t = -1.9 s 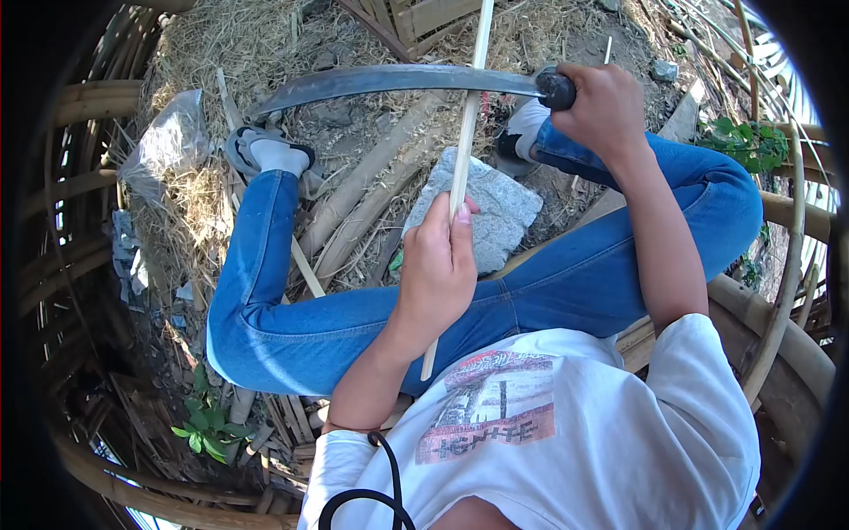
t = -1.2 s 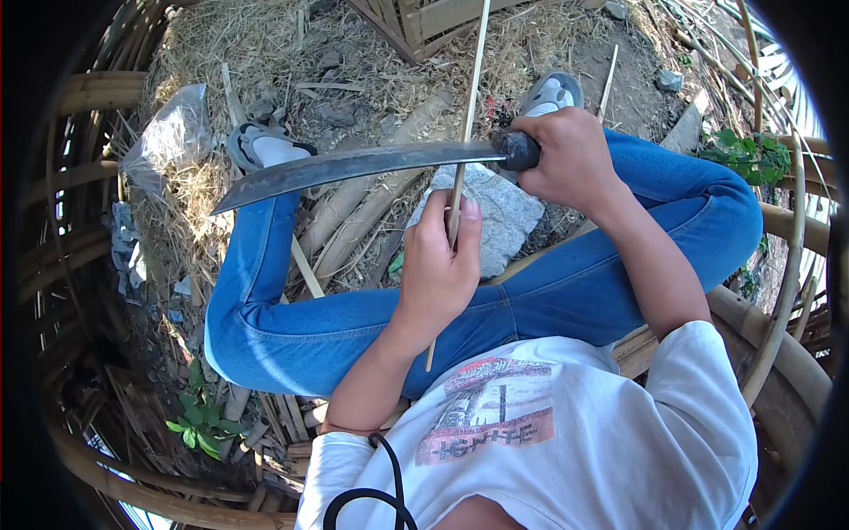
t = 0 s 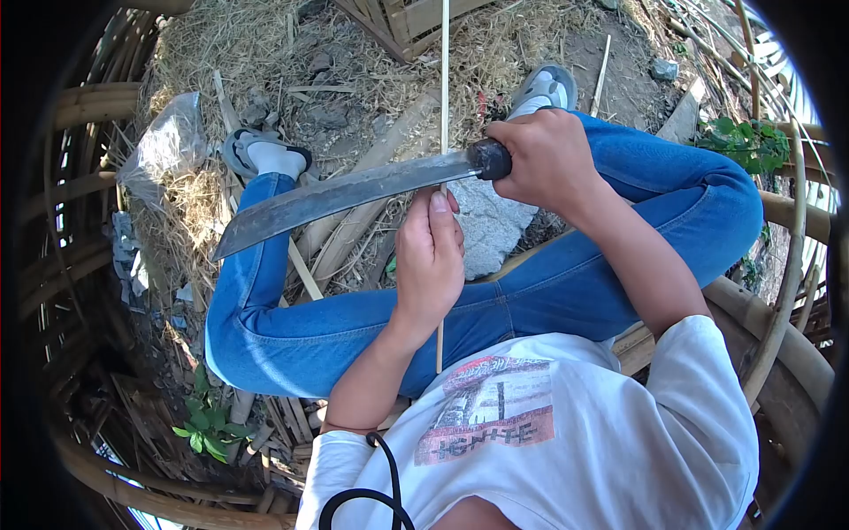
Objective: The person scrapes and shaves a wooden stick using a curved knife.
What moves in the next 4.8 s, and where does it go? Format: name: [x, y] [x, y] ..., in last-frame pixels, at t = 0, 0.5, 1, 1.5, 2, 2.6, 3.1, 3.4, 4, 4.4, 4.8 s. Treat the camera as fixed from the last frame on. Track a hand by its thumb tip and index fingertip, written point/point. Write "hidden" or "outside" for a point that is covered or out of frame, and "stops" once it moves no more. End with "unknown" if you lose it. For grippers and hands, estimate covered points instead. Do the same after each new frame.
curved knife with black handle: [391, 180] [388, 181] [528, 14] [379, 136] [391, 180] [395, 171] [430, 52] [628, 6] [379, 179] [393, 124] [384, 89]
thin pale wooden stick: [443, 185] [447, 189] [481, 178] [461, 176] [459, 186] [458, 188] [447, 185] [459, 180] [443, 187] [454, 188] [457, 187]
left hand: [438, 196]/[458, 211] [443, 197]/[460, 215] [472, 222]/[483, 237] [457, 207]/[476, 224] [451, 201]/[475, 225] [446, 203]/[474, 228] [436, 215]/[463, 240] [450, 217]/[473, 235] [434, 201]/[465, 223] [441, 211]/[472, 234] [448, 208]/[478, 233]
right hand: [508, 164]/[502, 146] [507, 153]/[513, 134] [597, 67]/[596, 41] [526, 143]/[505, 117] [513, 163]/[507, 146] [514, 144]/[519, 125] [580, 85]/[581, 63] [643, 49]/[650, 36] [517, 161]/[504, 143] [527, 135]/[513, 102] [540, 128]/[522, 95]

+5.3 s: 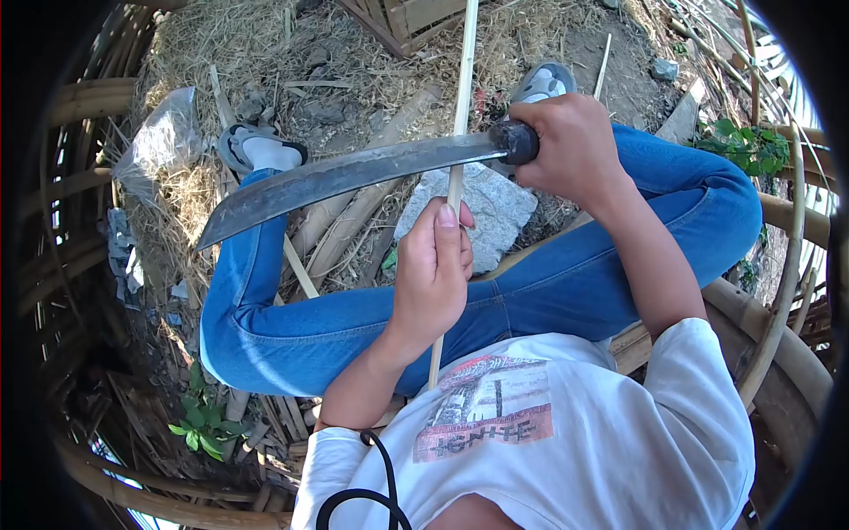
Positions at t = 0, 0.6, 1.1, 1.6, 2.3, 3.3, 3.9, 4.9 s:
curved knife with black handle: [385, 163] [414, 91] [629, 6] [395, 111] [402, 118] [402, 107] [411, 93] outside
thin pale wooden stick: [456, 183] [452, 184] [474, 186] [466, 174] [460, 172] [473, 171] [471, 174] [469, 158]
left hand: [449, 208]/[473, 232] [441, 217]/[469, 237] [455, 239]/[480, 263] [458, 218]/[475, 231] [455, 224]/[464, 234] [466, 225]/[478, 236] [465, 226]/[476, 240] [458, 227]/[473, 237]
right hand: [524, 152]/[519, 129] [564, 100]/[561, 81] [653, 47]/[661, 33] [556, 122]/[540, 91] [556, 116]/[552, 95] [553, 127]/[533, 95] [557, 110]/[546, 82] [579, 76]/[574, 60]

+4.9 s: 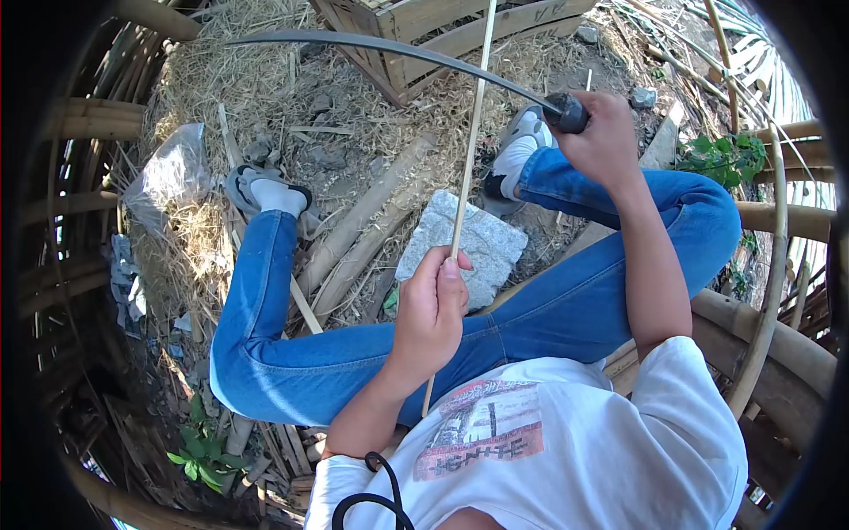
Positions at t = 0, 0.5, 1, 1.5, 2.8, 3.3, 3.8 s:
curved knife with black handle: [424, 54] [426, 90] [482, 30] [499, 21] [464, 40] [407, 114] [439, 176]
thin pale wooden stick: [463, 201] [470, 204] [473, 209] [428, 203] [392, 201] [413, 220] [446, 253]
left hand: [455, 262]/[469, 271] [458, 262]/[469, 274] [450, 275]/[466, 294] [412, 243]/[447, 258] [411, 241]/[428, 236] [421, 243]/[443, 240] [456, 247]/[466, 254]
right hand: [556, 120]/[551, 106] [560, 133]/[550, 107] [599, 99]/[598, 74] [540, 108]/[551, 107] [502, 133]/[512, 135] [488, 184]/[497, 171] [496, 217]/[497, 209]

